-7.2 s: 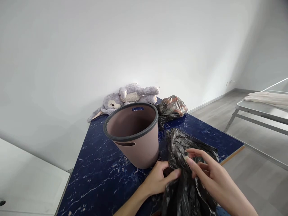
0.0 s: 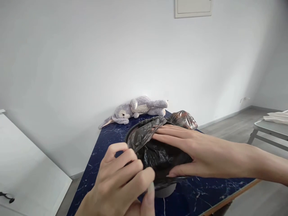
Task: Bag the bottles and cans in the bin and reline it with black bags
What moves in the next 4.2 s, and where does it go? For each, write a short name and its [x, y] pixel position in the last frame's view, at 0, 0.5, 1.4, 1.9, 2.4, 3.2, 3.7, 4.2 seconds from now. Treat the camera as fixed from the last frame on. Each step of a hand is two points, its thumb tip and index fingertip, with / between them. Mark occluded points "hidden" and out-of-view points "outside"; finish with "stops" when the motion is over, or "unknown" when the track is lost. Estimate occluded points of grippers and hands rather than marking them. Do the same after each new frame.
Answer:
mauve plastic waste bin: [155, 157] [155, 157] [155, 157] [155, 157] [155, 157] [170, 154] [191, 143] [211, 134]
empty black bin liner: [155, 153] [152, 154] [154, 153] [156, 157] [155, 154] [170, 154] [193, 141] [214, 129]
left hand: [139, 174]/[152, 180] [116, 146]/[111, 136] [128, 136]/[125, 138] [142, 163]/[134, 140] [138, 176]/[133, 155] [110, 160]/[110, 158] [113, 161]/[112, 159] [114, 159]/[113, 159]
right hand: [167, 178]/[150, 140] [178, 124]/[172, 115] [163, 121]/[161, 122] [181, 154]/[171, 120] [184, 157]/[180, 118] [188, 162]/[183, 161] unknown

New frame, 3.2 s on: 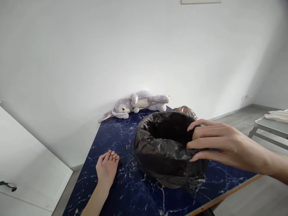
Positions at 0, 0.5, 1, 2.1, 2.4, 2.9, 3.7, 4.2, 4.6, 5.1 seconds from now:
mauve plastic waste bin: [170, 149] [193, 138] [213, 129] [216, 128] stops
empty black bin liner: [170, 149] [194, 136] [217, 124] [223, 124] stops
left hand: [109, 154]/[109, 152] [112, 154]/[111, 153] [112, 153]/[112, 152] [116, 154]/[115, 153] stops

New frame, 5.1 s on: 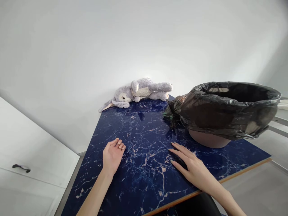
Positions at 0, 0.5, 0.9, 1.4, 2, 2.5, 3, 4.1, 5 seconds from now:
black bag of bottles and cans: [174, 110] [174, 110] [174, 108] [174, 108] [172, 111] [168, 114] [163, 119] [147, 128] [144, 130]
left hand: [116, 141]/[116, 141] [117, 141]/[117, 141] [117, 141]/[116, 141] [116, 141]/[116, 141] [117, 141]/[116, 141] [117, 141]/[116, 141] [119, 140]/[118, 142] [138, 149]/[139, 147] [128, 141]/[127, 143]
right hand: [173, 161]/[168, 148] [163, 125]/[160, 123] [168, 128]/[166, 123] [168, 128]/[167, 123] [166, 128]/[165, 125] [161, 131]/[159, 130] [156, 135]/[157, 134] [150, 148]/[149, 145] [151, 143]/[153, 142]

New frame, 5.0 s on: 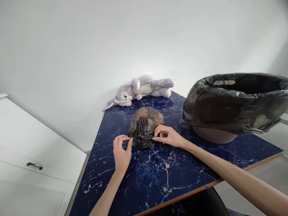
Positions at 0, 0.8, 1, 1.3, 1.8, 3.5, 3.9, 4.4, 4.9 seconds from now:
black bag of bottles and cans: [145, 127] [144, 128] [144, 129] [143, 132] [144, 134] [141, 135] [145, 132] [147, 129] [144, 136]
left hand: [131, 138]/[130, 141] [130, 139]/[124, 133] [134, 141]/[133, 138] [123, 136]/[124, 139] [126, 135]/[126, 142] [126, 140]/[128, 152] [128, 126]/[134, 126] unknown
right hand: [153, 139]/[156, 138] [155, 141]/[151, 132] [156, 149]/[150, 141] [156, 152]/[152, 150] [167, 157]/[159, 161] [151, 147]/[151, 147] [150, 149]/[151, 147] [152, 143]/[160, 150] [155, 147]/[162, 153]

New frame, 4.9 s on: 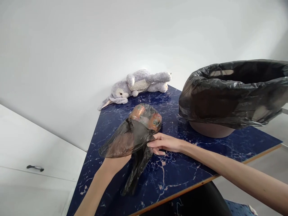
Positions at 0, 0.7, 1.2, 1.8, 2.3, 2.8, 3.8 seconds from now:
clear plastic bottle with teal cap: hidden hidden hidden [125, 138] [100, 142] [66, 147] [84, 137]
left hand: [134, 139]/[132, 136] [130, 150]/[135, 143] [133, 149]/[136, 144] [115, 152]/[116, 149] unknown
right hand: [148, 146]/[156, 152] [149, 156]/[154, 163] stops

